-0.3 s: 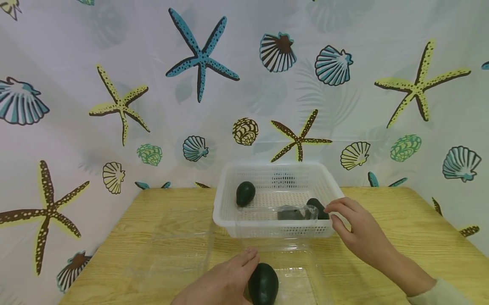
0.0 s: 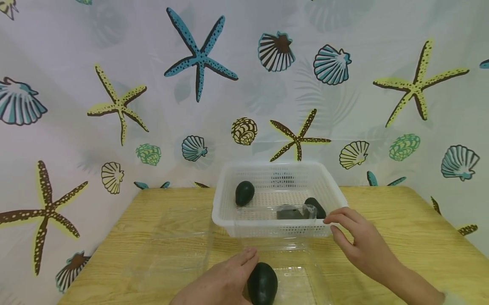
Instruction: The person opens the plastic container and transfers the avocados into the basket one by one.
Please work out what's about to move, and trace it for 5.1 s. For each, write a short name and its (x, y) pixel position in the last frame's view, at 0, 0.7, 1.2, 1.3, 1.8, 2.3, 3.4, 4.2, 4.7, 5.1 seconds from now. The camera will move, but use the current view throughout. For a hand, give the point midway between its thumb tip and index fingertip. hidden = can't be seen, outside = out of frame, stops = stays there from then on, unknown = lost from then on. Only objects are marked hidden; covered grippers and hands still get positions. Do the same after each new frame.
dark green avocado: (262, 284) (262, 284) (262, 284) (262, 284) (262, 284) (262, 286) (279, 293) (293, 283) (305, 276) (316, 266)
right hand: (326, 223) (310, 253) (283, 266) (279, 268) (266, 275) (261, 276) (264, 288) (276, 276) (288, 269) (298, 259)

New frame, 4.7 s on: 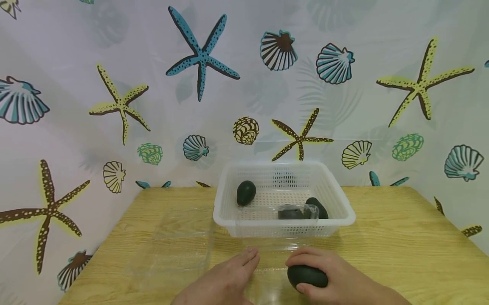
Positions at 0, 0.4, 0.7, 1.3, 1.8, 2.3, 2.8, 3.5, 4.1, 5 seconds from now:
dark green avocado: (307, 276) (318, 267) (328, 259) (335, 241) (338, 227) (335, 210) (328, 203) (315, 202) (313, 198) (311, 198)
right hand: (289, 269) (300, 259) (308, 251) (316, 233) (318, 219) (319, 202) (313, 196) (303, 197) (301, 204) (320, 210)

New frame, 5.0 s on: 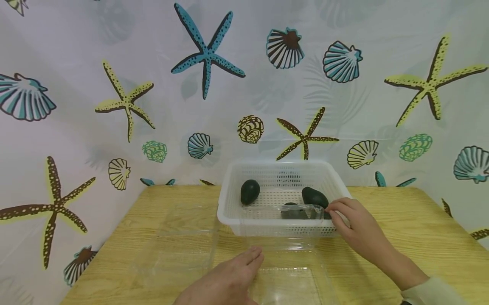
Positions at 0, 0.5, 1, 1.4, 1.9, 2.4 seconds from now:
clear plastic clamshell container: (283, 264) (283, 264) (284, 265) (289, 263) (292, 265) (294, 268)
left hand: (266, 273) (267, 274) (266, 274) (270, 273) (275, 275) (277, 277)
right hand: (325, 211) (329, 234) (305, 268) (309, 269) (311, 267) (315, 268)

